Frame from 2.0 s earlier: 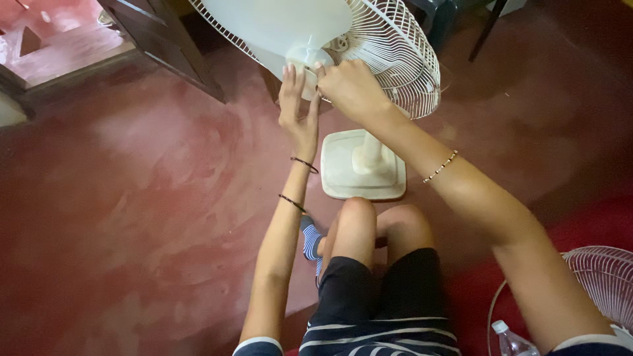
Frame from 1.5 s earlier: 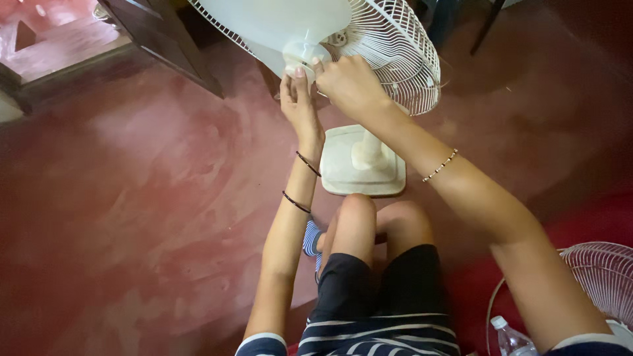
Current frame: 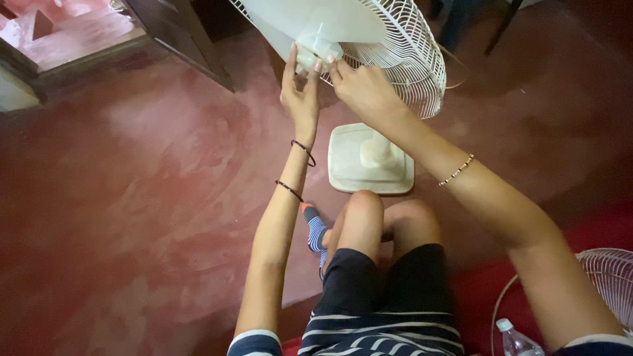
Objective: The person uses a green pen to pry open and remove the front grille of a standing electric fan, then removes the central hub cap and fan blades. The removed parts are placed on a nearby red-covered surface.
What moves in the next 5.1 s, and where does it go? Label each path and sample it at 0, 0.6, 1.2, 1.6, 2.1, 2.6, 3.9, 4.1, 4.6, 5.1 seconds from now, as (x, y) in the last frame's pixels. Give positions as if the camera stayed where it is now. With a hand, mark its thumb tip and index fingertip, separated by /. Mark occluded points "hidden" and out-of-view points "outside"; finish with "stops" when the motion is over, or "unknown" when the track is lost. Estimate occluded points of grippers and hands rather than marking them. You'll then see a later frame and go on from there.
left hand: (317, 68)/(295, 50) (307, 61)/(292, 49) (321, 83)/(294, 56) (307, 65)/(303, 56) (321, 85)/(303, 55) (309, 68)/(297, 59) (315, 86)/(308, 60) (314, 80)/(293, 55) (311, 70)/(289, 51) (307, 76)/(285, 53)

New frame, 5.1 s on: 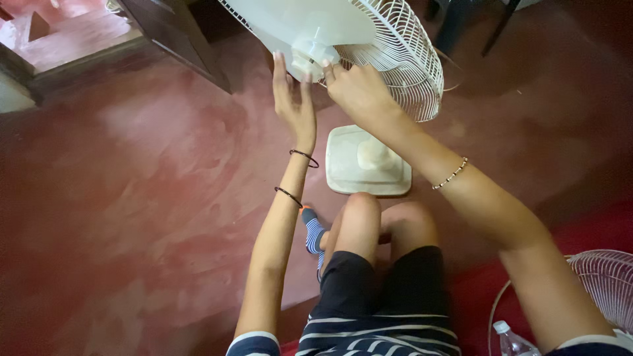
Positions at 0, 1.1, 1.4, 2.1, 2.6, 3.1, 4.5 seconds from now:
white plastic hub cap: (306, 68) (307, 70) (304, 69) (302, 68) (303, 68) (305, 69) (308, 125)
translucent white fan blades: (313, 32) (313, 32) (312, 32) (311, 33) (312, 33) (314, 33) (309, 55)
left hand: (306, 79)/(283, 56) (315, 81)/(294, 55) (302, 69)/(283, 54) (309, 70)/(282, 54) (308, 78)/(282, 57) (309, 75)/(283, 56) (319, 137)/(292, 114)
right hand: (343, 82)/(328, 54) (342, 82)/(327, 54) (342, 84)/(329, 58) (341, 87)/(328, 59) (342, 85)/(327, 55) (344, 84)/(328, 54) (324, 145)/(322, 118)

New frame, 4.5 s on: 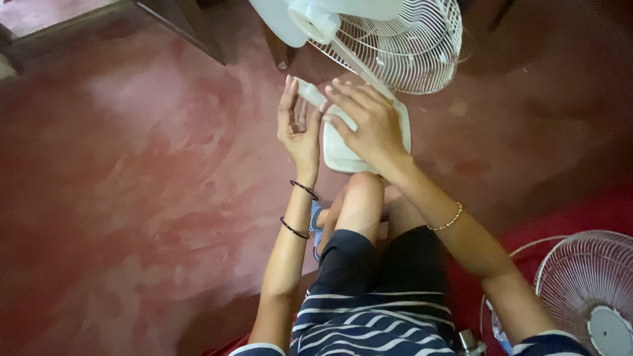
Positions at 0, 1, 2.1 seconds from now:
white plastic hub cap: (311, 94) (303, 82) (556, 254)
translucent white fan blades: (315, 14) (304, 52) outside
left hand: (321, 108)/(294, 82) (302, 70)/(281, 54) (591, 276)/(561, 214)
right hand: (328, 116)/(327, 86) (336, 104)/(326, 84) (628, 327)/(631, 301)

